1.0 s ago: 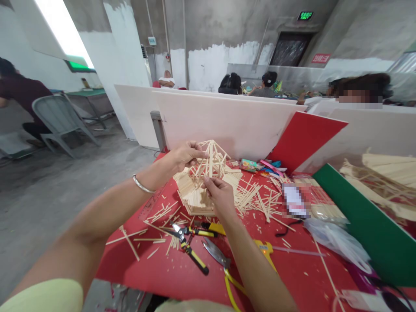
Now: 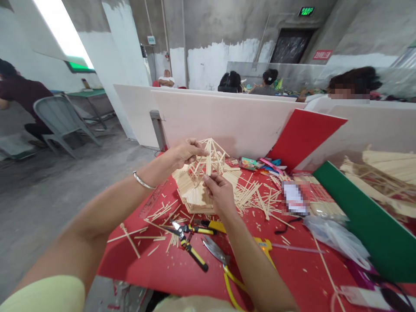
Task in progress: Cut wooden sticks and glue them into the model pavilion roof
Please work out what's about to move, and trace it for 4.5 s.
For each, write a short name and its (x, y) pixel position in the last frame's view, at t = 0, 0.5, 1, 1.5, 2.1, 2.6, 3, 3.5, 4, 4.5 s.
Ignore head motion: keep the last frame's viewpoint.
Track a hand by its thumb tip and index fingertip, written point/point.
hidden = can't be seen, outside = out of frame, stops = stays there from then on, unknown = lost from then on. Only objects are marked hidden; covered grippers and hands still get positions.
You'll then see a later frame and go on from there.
short wooden stick: (208, 165) (208, 165) (208, 165) (209, 166) (208, 166) (209, 166) (208, 166) (209, 166) (208, 167) (210, 187)
left hand: (210, 153)/(200, 148) (210, 154)/(201, 149) (211, 155)/(202, 150) (211, 155)/(201, 150) (211, 155)/(201, 150) (211, 154)/(201, 150) (210, 154)/(201, 150) (210, 155)/(201, 151) (211, 154)/(202, 151) (195, 153)/(189, 157)
right hand: (206, 176)/(206, 178) (205, 176)/(205, 180) (205, 176)/(205, 181) (205, 177)/(205, 181) (206, 177)/(205, 180) (206, 177)/(205, 179) (206, 178)/(205, 179) (206, 179)/(205, 179) (205, 180)/(204, 178) (215, 198)/(211, 193)

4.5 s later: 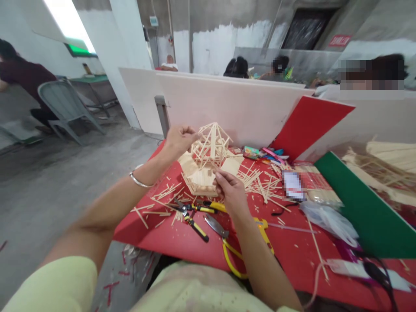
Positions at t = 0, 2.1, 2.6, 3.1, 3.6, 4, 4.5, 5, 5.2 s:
short wooden stick with tapered tip: hidden (167, 181) (195, 198) (209, 154) (210, 149) (210, 148) (211, 149) (199, 169) (198, 190)
left hand: (201, 134)/(195, 137) (166, 191)/(170, 191) (184, 195)/(193, 192) (206, 141)/(203, 145) (210, 138)/(203, 135) (212, 138)/(204, 134) (212, 137)/(205, 134) (198, 161)/(198, 163) (199, 180)/(200, 178)
right hand: (219, 176)/(215, 173) (189, 239)/(185, 240) (198, 206)/(194, 203) (202, 164)/(201, 168) (205, 158)/(204, 165) (207, 157)/(205, 166) (207, 159)/(206, 163) (199, 181)/(196, 184) (196, 197)/(191, 201)

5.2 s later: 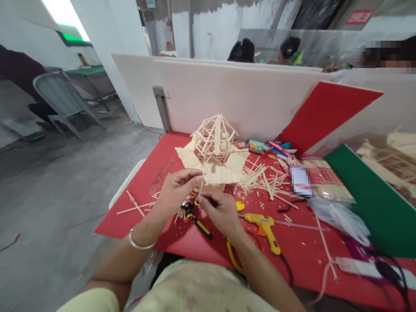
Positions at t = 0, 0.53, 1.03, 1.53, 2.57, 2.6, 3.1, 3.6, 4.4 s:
short wooden stick with tapered tip: (201, 188) (202, 213) (194, 212) (194, 218) (192, 235) (192, 235) (186, 238) (168, 240) (192, 226)
yellow utility knife: (237, 205) (237, 205) (214, 201) (203, 225) (207, 236) (207, 236) (203, 236) (224, 221) (206, 230)
left hand: (202, 179)/(203, 176) (205, 208)/(206, 212) (193, 212)/(197, 214) (194, 217)/(195, 223) (197, 236)/(196, 247) (196, 237)/(195, 248) (188, 238)/(188, 251) (175, 233)/(178, 246) (197, 228)/(196, 240)
right hand: (198, 197)/(194, 201) (232, 241)/(229, 232) (227, 205)/(222, 197) (214, 236)/(216, 224) (218, 256)/(217, 234) (218, 257)/(217, 235) (216, 256)/(215, 235) (229, 248)/(229, 227) (218, 250)/(215, 230)

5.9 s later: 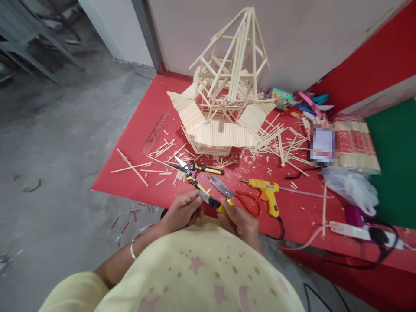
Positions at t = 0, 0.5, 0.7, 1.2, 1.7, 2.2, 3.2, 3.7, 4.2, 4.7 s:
short wooden stick with tapered tip: (197, 195) (197, 199) (195, 202) (189, 196) (194, 190) (198, 191) (195, 192) (195, 193) (189, 200) (193, 196)
yellow utility knife: (219, 207) (218, 209) (219, 212) (226, 205) (216, 202) (220, 202) (217, 206) (217, 203) (242, 198) (216, 205)
left hand: (203, 197)/(202, 210) (202, 200)/(200, 213) (202, 203)/(202, 214) (189, 194)/(193, 202) (201, 192)/(202, 200) (203, 194)/(200, 204) (201, 196)/(201, 199) (203, 195)/(203, 200) (194, 199)/(194, 207) (201, 197)/(200, 205)
right hand: (222, 217)/(222, 200) (223, 219)/(224, 202) (223, 221)/(225, 206) (229, 212)/(231, 195) (220, 211)/(220, 194) (222, 211)/(222, 195) (220, 215)/(219, 197) (219, 211)/(220, 195) (235, 206)/(241, 191) (219, 213)/(218, 197)

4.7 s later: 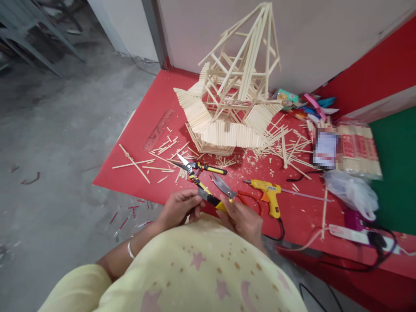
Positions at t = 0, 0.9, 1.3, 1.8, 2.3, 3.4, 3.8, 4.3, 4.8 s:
short wooden stick with tapered tip: (196, 195) (202, 169) (235, 116) (245, 72) (247, 72) (233, 105) (208, 170) (229, 123) (245, 73)
yellow utility knife: (219, 205) (231, 183) stops
left hand: (205, 196)/(203, 204) (206, 168)/(205, 166) (196, 75)/(191, 74) (252, 45)/(228, 43) (252, 56)/(231, 42) (225, 63)/(211, 72) (209, 170)/(213, 169) (205, 69)/(201, 64) (253, 51)/(232, 41)
right hand: (221, 213)/(221, 197) (207, 187)/(203, 181) (229, 130)/(220, 147) (231, 96)/(222, 112) (233, 92)/(223, 107) (224, 130)/(219, 140) (207, 185)/(202, 189) (223, 140)/(215, 147) (234, 98)/(221, 110)

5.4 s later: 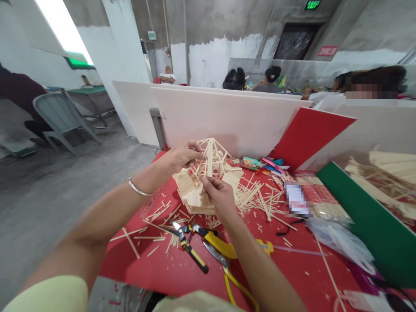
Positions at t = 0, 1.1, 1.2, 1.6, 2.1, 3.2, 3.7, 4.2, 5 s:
short wooden stick with tapered tip: (208, 166) (203, 185) (199, 203) (187, 240) (184, 242) (185, 267) (169, 286) (181, 272) (185, 271)
yellow utility knife: (217, 242) (217, 242) (217, 242) (217, 242) (206, 236) (206, 273) (226, 267) (202, 276) hidden
left hand: (209, 157)/(200, 151) (195, 171)/(191, 171) (192, 201)/(192, 197) (189, 244)/(191, 242) (187, 242)/(187, 246) (191, 267)/(190, 282) (176, 278)/(178, 288) (188, 270)/(187, 285) (188, 271)/(191, 270)
right hand: (203, 179)/(201, 182) (202, 203)/(199, 200) (199, 223)/(195, 217) (207, 260)/(205, 250) (212, 252)/(214, 236) (212, 293)/(213, 266) (226, 286)/(230, 261) (210, 296)/(209, 269) unknown

